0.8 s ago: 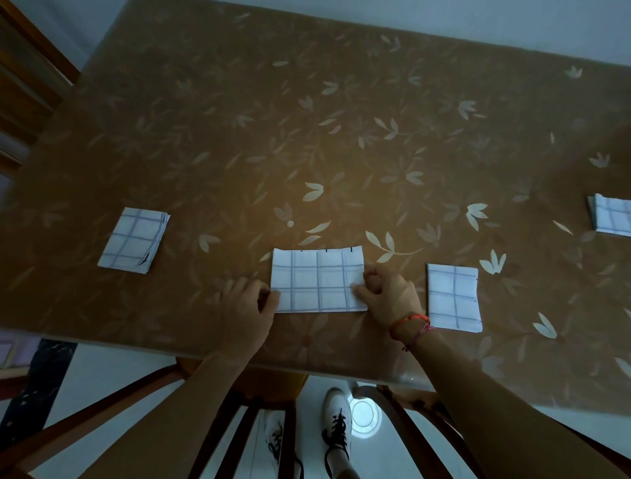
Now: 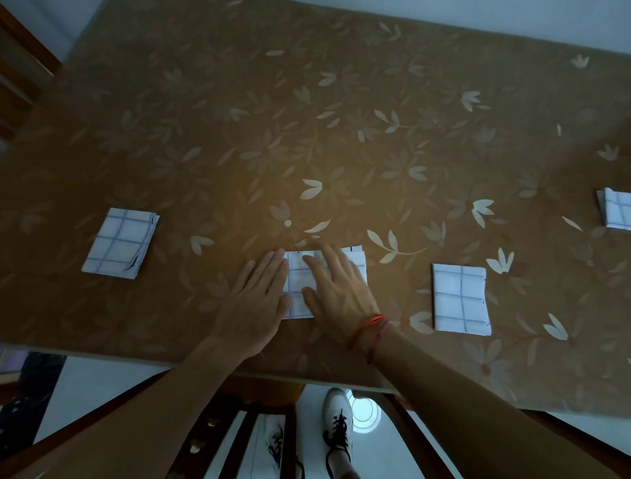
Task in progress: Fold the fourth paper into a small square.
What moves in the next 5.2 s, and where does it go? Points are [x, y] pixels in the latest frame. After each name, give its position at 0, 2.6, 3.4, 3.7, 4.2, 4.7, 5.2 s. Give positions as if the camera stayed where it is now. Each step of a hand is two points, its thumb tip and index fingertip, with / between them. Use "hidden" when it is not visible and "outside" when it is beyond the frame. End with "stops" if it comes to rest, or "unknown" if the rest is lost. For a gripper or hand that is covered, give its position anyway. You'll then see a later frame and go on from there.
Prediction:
white checked folded paper: [317, 282] [325, 283] [327, 287] [332, 304] [330, 313] [329, 299] [327, 292]
left hand: [284, 292]/[281, 262] [293, 294]/[287, 253] [306, 341]/[303, 304] [297, 347]/[304, 317] [299, 343]/[299, 334] [298, 320]/[297, 322] [294, 297]/[292, 289]
right hand: [308, 285]/[311, 255] [347, 252]/[344, 243] [357, 308]/[358, 304] [355, 333]/[357, 325] [374, 337]/[353, 317] [365, 320]/[367, 328] [349, 293]/[355, 284]

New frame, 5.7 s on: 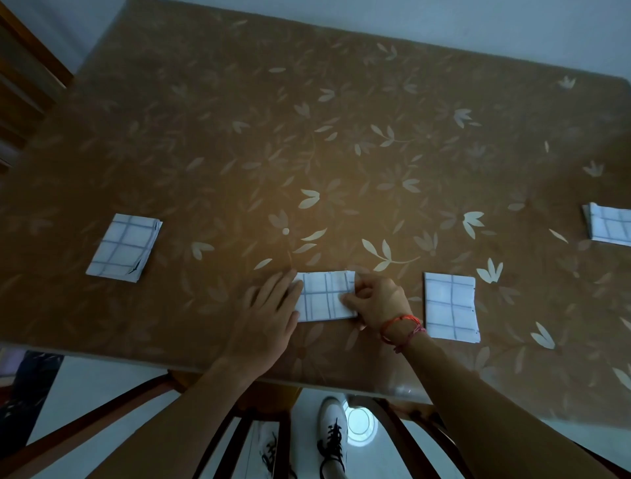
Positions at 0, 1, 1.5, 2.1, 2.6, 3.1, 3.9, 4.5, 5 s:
white checked folded paper: [324, 295] [320, 292] [319, 297] [322, 297] [327, 315] [324, 316] [130, 424] hidden hidden
left hand: [294, 310]/[295, 284] [291, 311]/[290, 281] [292, 309]/[292, 281] [295, 313]/[307, 281] [303, 303]/[319, 276] [291, 309]/[292, 301] [72, 448]/[72, 416] unknown
right hand: [342, 295]/[345, 291] [302, 307]/[307, 274] [335, 308]/[341, 276] [335, 302]/[333, 265] [337, 297]/[326, 286] [351, 289]/[369, 318] [159, 378]/[162, 384] unknown

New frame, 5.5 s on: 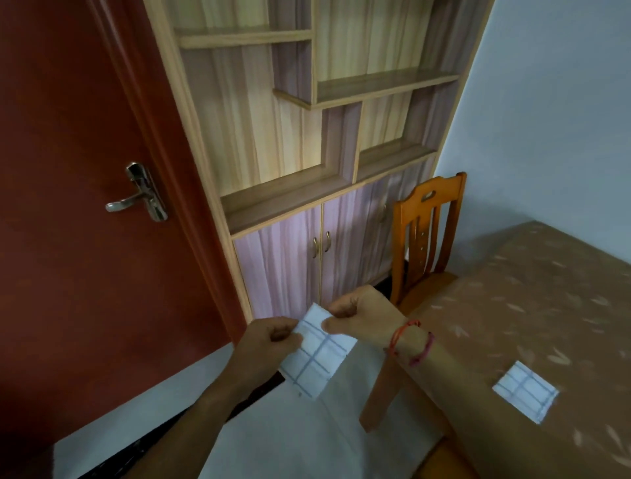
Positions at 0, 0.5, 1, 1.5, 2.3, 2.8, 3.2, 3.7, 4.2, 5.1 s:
white checked folded paper: [317, 351] [384, 252] [468, 254] [529, 265] [565, 271] [566, 275] [565, 276] [567, 277] [561, 272] [568, 270]
left hand: [300, 336]/[312, 332] [366, 248]/[369, 245] [447, 245]/[452, 245] [507, 252]/[510, 251] [545, 260]/[547, 256] [548, 265]/[547, 263] [548, 264]/[546, 262] [555, 271]/[569, 267] [549, 266]/[559, 266] [545, 254]/[544, 256]
right hand: [324, 321]/[321, 316] [405, 247]/[404, 250] [490, 258]/[492, 264] [554, 277]/[555, 280] [588, 283]/[590, 286] [590, 285]/[590, 286] [590, 285]/[588, 288] [561, 290]/[568, 281] [565, 278]/[584, 274] [600, 282]/[588, 281]

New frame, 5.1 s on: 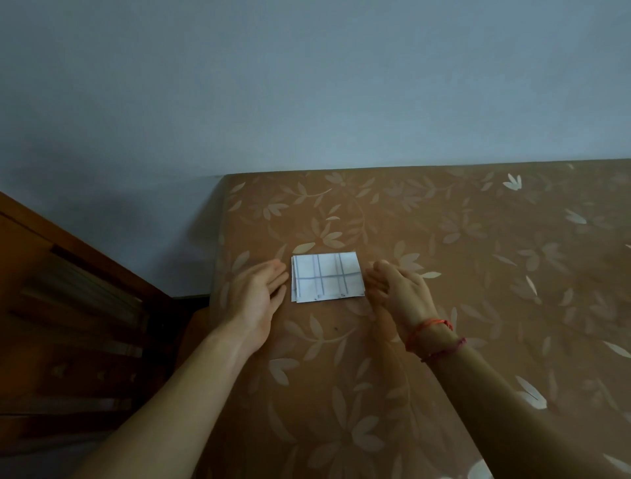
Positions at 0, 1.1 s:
left hand: [278, 267]/[280, 261] [287, 275]/[292, 268]
right hand: [375, 269]/[361, 278] [367, 259]/[353, 280]

